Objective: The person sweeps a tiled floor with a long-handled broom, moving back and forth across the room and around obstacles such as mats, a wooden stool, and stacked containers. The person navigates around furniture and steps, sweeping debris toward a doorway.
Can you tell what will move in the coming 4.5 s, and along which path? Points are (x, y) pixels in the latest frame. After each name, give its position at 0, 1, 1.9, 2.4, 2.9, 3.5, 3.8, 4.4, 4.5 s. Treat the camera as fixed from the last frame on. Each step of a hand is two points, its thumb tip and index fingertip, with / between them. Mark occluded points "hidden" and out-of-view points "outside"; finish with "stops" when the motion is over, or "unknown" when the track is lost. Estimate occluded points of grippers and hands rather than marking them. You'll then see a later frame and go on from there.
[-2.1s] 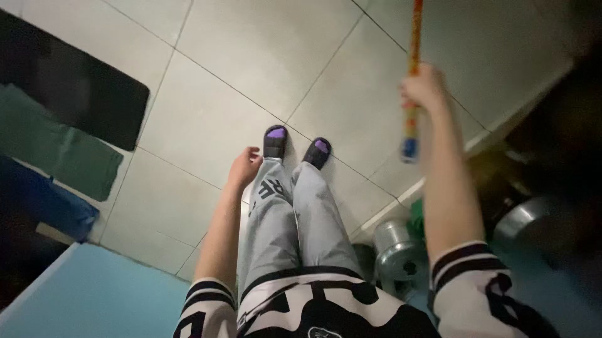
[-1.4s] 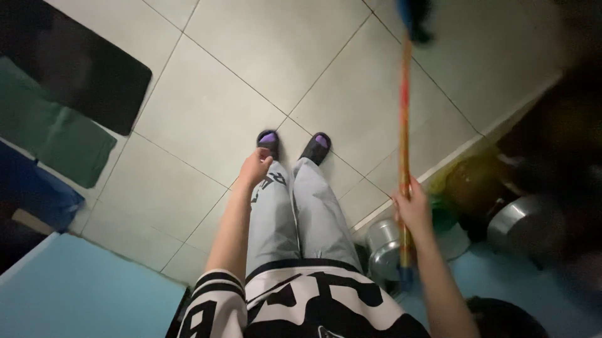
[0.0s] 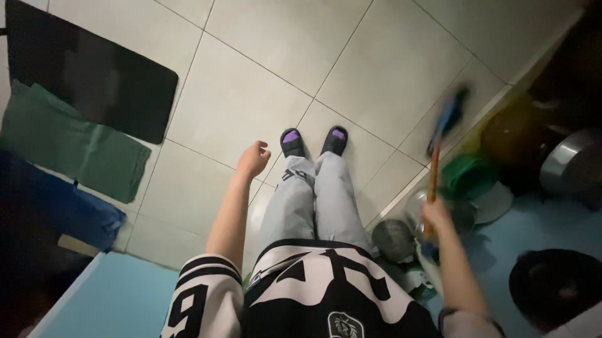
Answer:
broom with red and yellow handle and blue head: (434, 169) (389, 119) (264, 3) (353, 135) (387, 164) (322, 127) (383, 230) (259, 190) (256, 198)
left hand: (269, 153)/(266, 145) (269, 148)/(265, 141) (270, 167)/(265, 163) (321, 161)/(315, 160) (349, 195)/(342, 193) (349, 207)/(344, 205) (328, 233)/(326, 229) (319, 246)/(318, 240) (315, 247)/(315, 241)
right hand: (418, 204)/(423, 200) (379, 183)/(382, 178) (303, 58)/(304, 56) (440, 108)/(445, 109) (420, 139)/(419, 139) (399, 104)/(394, 101) (404, 215)/(403, 216) (302, 190)/(299, 186) (306, 199)/(299, 196)

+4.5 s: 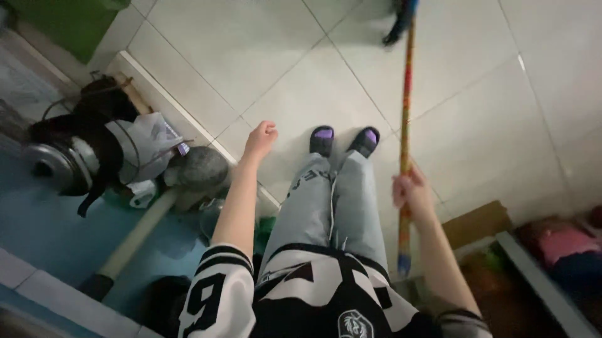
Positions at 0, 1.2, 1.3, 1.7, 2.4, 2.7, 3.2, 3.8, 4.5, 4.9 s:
broom with red and yellow handle and blue head: (406, 105) (447, 42) (452, 81) (420, 53) (591, 155) (510, 160) (371, 100) (490, 91) (473, 171) (590, 191)
left hand: (277, 134)/(275, 127) (271, 89)/(266, 86) (273, 93)/(269, 86) (299, 93)/(296, 84) (424, 105)/(417, 94) (490, 90)/(490, 80) (388, 64)/(386, 55) (378, 97)/(371, 89) (467, 109)/(460, 99) (483, 108)/(476, 96)
right hand: (395, 176)/(395, 166) (456, 108)/(457, 106) (453, 145)/(456, 151) (405, 139)/(408, 149) (554, 205)/(552, 202) (517, 225)/(501, 215) (379, 124)/(380, 129) (488, 155)/(483, 146) (476, 232)/(462, 208) (594, 225)/(583, 216)

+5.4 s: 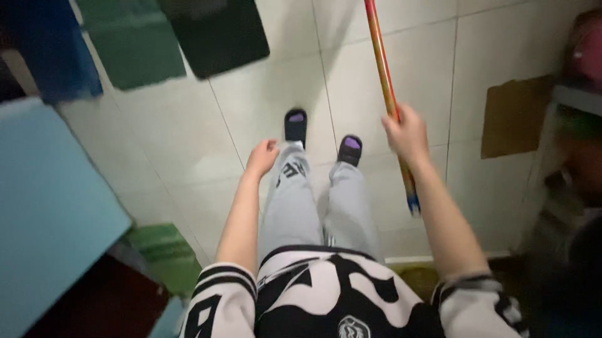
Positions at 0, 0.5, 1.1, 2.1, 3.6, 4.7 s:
broom with red and yellow handle and blue head: (377, 42) (397, 206) outside outside outside outside
left hand: (278, 150)/(276, 142) (253, 110)/(252, 102) (262, 108)/(262, 101) (368, 37)/(364, 31) outside outside
right hand: (381, 120)/(388, 110) (386, 230)/(375, 248) (351, 41)/(353, 41) outside outside outside

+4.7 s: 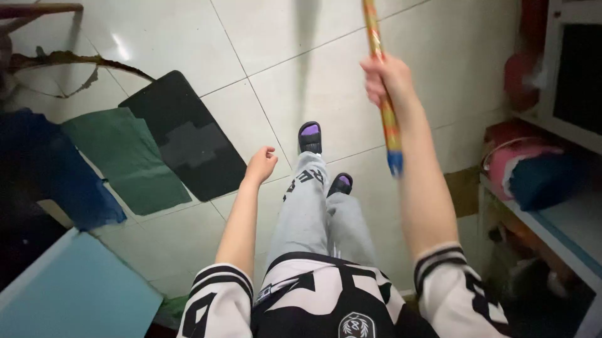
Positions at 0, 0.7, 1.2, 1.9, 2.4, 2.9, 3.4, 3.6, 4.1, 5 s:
broom with red and yellow handle and blue head: (372, 23) (297, 106) outside (344, 106) outside (293, 124) outside (52, 49) outside outside
left hand: (274, 157)/(274, 151) (261, 158)/(260, 151) (262, 155)/(260, 150) (291, 127)/(288, 123) (278, 119)/(276, 117) (244, 129)/(242, 126) (208, 115)/(209, 112) (202, 111)/(206, 110) (195, 110)/(198, 109) (186, 28)/(191, 36)
right hand: (359, 62)/(374, 67) (282, 134)/(289, 138) (339, 75)/(348, 78) (387, 100)/(390, 102) outside (328, 116)/(333, 119) outside (116, 56)/(116, 64) outside outside

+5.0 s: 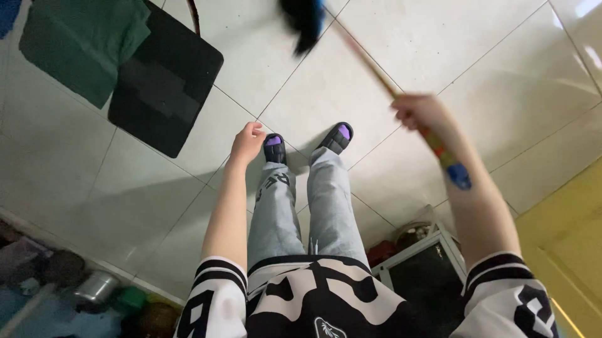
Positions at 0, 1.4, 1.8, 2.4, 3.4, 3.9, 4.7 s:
broom with red and yellow handle and blue head: (369, 62) (422, 45) (279, 58) outside outside outside outside
left hand: (264, 135)/(260, 128) (286, 126)/(281, 118) (267, 90)/(263, 85) (257, 20)/(256, 22) outside outside outside
right hand: (393, 104)/(393, 100) (404, 105)/(420, 82) (319, 95)/(318, 86) outside outside (396, 12)/(384, 7) outside

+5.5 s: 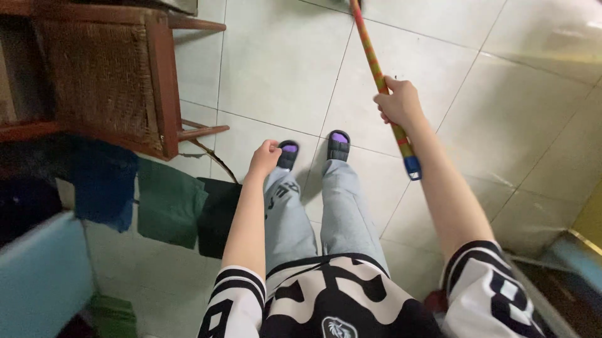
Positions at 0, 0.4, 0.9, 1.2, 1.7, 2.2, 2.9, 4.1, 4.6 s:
broom with red and yellow handle and blue head: (368, 49) (400, 153) (344, 213) (382, 126) (407, 287) (412, 247) (437, 329) (514, 255) (595, 271)
left hand: (280, 151)/(277, 145) (256, 139)/(256, 132) (283, 152)/(285, 144) (292, 148)/(292, 139) (324, 158)/(324, 148) (376, 208)/(375, 197) (391, 214)/(390, 203) (478, 165)/(473, 155) (487, 185)/(480, 175)
right hand: (377, 99)/(383, 80) (385, 225)/(393, 212) (328, 218)/(324, 219) (359, 164)/(360, 159) (367, 314)/(372, 309) (383, 264)/(381, 264) outside (488, 259)/(484, 255) (562, 310)/(561, 301)

